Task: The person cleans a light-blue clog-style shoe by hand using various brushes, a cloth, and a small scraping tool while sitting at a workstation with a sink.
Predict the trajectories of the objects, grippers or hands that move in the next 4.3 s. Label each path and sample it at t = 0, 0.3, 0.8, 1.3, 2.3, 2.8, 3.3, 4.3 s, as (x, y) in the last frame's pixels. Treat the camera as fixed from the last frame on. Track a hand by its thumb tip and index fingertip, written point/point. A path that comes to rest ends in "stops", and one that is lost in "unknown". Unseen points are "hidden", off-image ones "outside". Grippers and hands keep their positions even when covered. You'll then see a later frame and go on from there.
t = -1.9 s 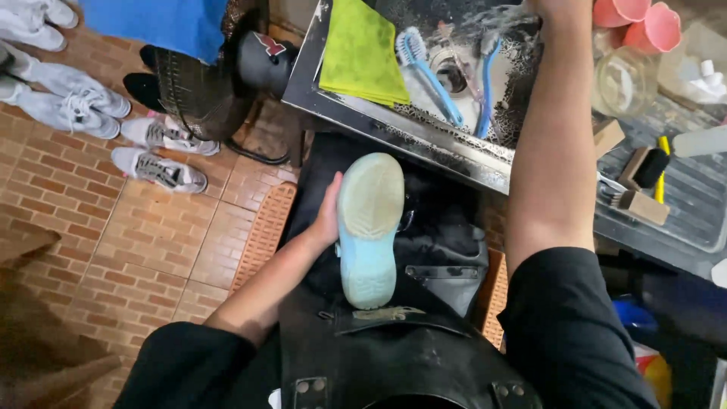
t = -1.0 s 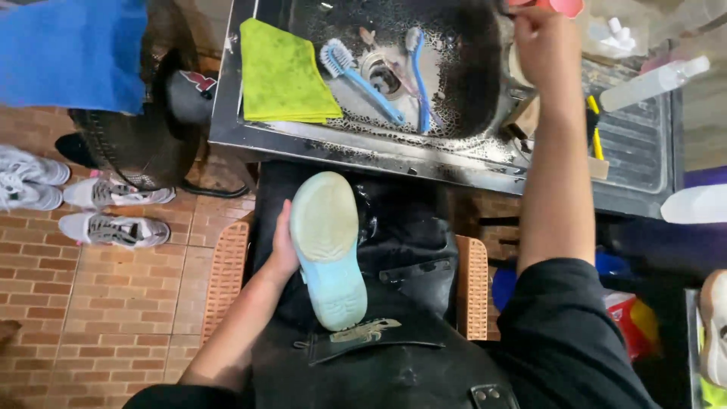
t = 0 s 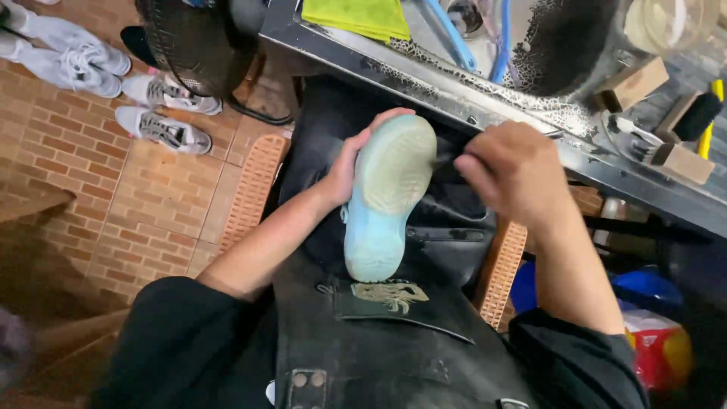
small black-handled brush: (483, 152) (489, 158) (484, 170) (484, 176) (457, 180) (490, 140) (485, 136) (442, 179)
left hand: (370, 134)/(411, 112) (376, 143)/(419, 124) (376, 141)/(422, 122) (372, 136)/(420, 120) (388, 142)/(433, 128) (390, 141)/(433, 126) (394, 147)/(435, 130) (387, 150)/(434, 132)
right hand: (465, 158)/(474, 158) (431, 185)/(466, 183) (429, 199)/(466, 196) (436, 190)/(469, 191) (407, 203)/(439, 196) (422, 172)/(454, 171) (429, 159)/(453, 160) (398, 183)/(431, 186)

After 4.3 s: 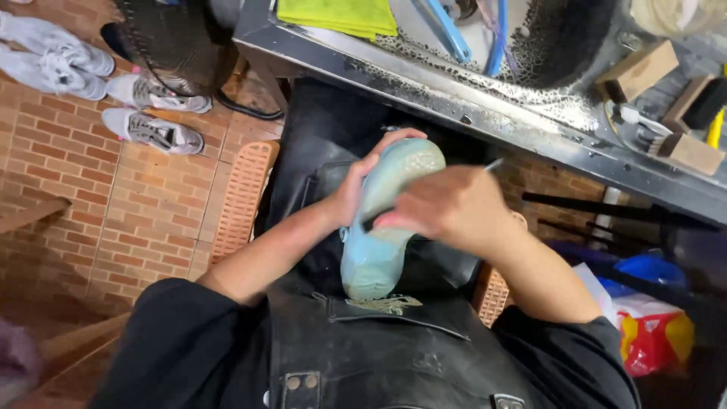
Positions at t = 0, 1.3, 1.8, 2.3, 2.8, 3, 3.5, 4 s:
small black-handled brush: (434, 194) (482, 185) (497, 173) (477, 213) (495, 161) (493, 163) (496, 151) (465, 155)
left hand: (375, 164)/(425, 140) (355, 162)/(410, 132) (352, 161)/(411, 131) (345, 167)/(406, 136) (358, 172)/(418, 143) (356, 170)/(419, 139) (352, 175)/(416, 141) (349, 173)/(411, 139)
right hand: (388, 200)/(423, 201) (424, 209)/(457, 209) (443, 198)/(472, 198) (437, 221)/(466, 220) (458, 163)/(491, 179) (453, 158)/(494, 173) (446, 139)/(492, 160) (419, 159)/(466, 175)

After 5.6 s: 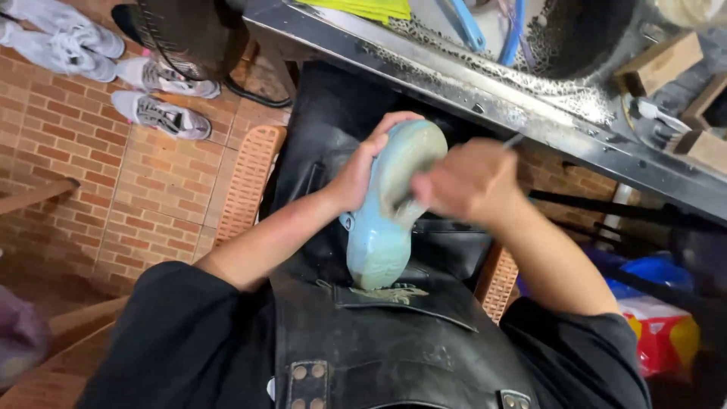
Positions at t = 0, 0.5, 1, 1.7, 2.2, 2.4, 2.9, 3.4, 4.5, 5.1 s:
small black-handled brush: (458, 173) (453, 171) (453, 183) (480, 173) (493, 171) (514, 144) (516, 127) (454, 176) (450, 207) (492, 162)
left hand: (383, 138)/(422, 119) (387, 136)/(416, 118) (384, 133)/(405, 114) (362, 139)/(410, 112) (361, 143)/(414, 113) (372, 149)/(426, 117) (376, 152)/(430, 119) (361, 145)/(414, 113) stops
right hand: (421, 177)/(448, 188) (413, 174)/(446, 192) (417, 180)/(448, 193) (438, 181)/(460, 196) (451, 175)/(479, 197) (474, 146)/(492, 172) (468, 124)/(483, 153) (412, 165)/(439, 184) (429, 197)/(445, 213) (469, 163)/(476, 190)

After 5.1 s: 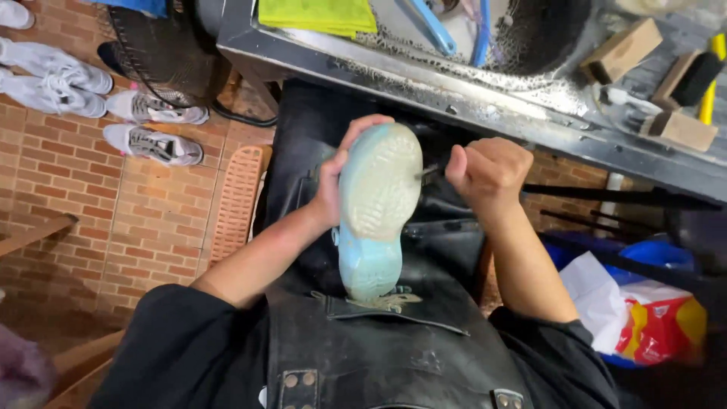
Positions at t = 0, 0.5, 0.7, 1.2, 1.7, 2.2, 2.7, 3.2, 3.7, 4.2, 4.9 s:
light-blue clog shoe: (376, 210) (380, 213) (378, 210) (369, 215) (367, 222) (372, 220) (372, 217) (381, 217) (374, 218) (367, 210) (380, 215)
small black-handled brush: (471, 162) (470, 129) (451, 145) (453, 169) (447, 187) (469, 128) (471, 124) (465, 135) (463, 145) (454, 196) (473, 151)
left hand: (338, 155)/(388, 120) (349, 163)/(392, 118) (354, 163)/(387, 115) (360, 166)/(387, 125) (369, 168)/(387, 130) (366, 170)/(386, 128) (372, 173)/(392, 122) (327, 177)/(378, 132) (324, 184)/(377, 137) (330, 158)/(375, 126) (346, 161)/(393, 132)
right hand: (448, 165)/(459, 191) (433, 123)/(466, 158) (423, 120)/(456, 158) (415, 146)/(453, 183) (409, 189)/(431, 204) (427, 132)/(469, 159) (431, 117)/(470, 142) (435, 118)/(468, 166) (435, 128)/(474, 170) (433, 171)/(456, 212) (455, 132)/(470, 177)

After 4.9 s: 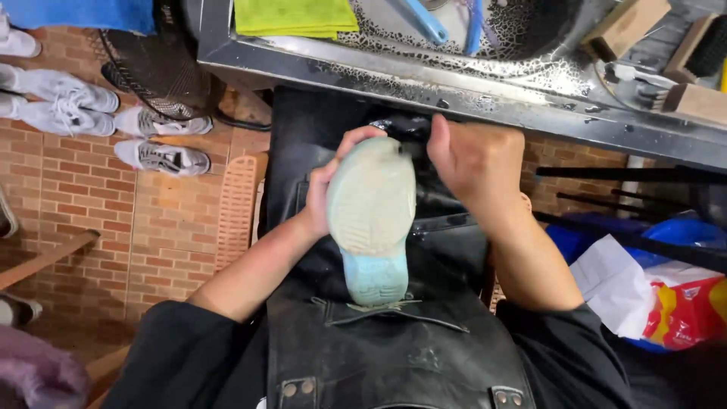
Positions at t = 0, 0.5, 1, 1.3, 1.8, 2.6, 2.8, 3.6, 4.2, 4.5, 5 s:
light-blue clog shoe: (371, 219) (368, 214) (364, 219) (366, 221) (367, 218) (333, 180) (293, 162) (302, 188) (325, 212) (317, 213) (345, 213)
small black-handled brush: (460, 148) (456, 164) (437, 169) (422, 182) (521, 92) (647, 108) (639, 115) stops
lime-green cloth: (294, 16) (294, 16) (294, 16) (294, 16) (294, 16) (294, 16) (294, 16) (222, 108) (371, 215) (434, 170) (324, 234)
left hand: (331, 167)/(380, 132) (325, 161)/(371, 129) (325, 168)/(372, 132) (322, 165)/(369, 130) (322, 163)/(366, 131) (266, 149)/(304, 124) (219, 142)/(259, 111) (203, 114)/(262, 73) (258, 137)/(298, 91) (259, 160)/(289, 102) (287, 167)/(317, 124)
right hand: (440, 128)/(460, 174) (437, 141)/(454, 185) (395, 167)/(419, 188) (386, 172)/(414, 191) (488, 71)/(519, 125) (665, 76)/(678, 71) (516, 5)/outside (252, 186)/(189, 161) (391, 274)/(359, 250) (464, 185)/(455, 164) (334, 285)/(309, 271)

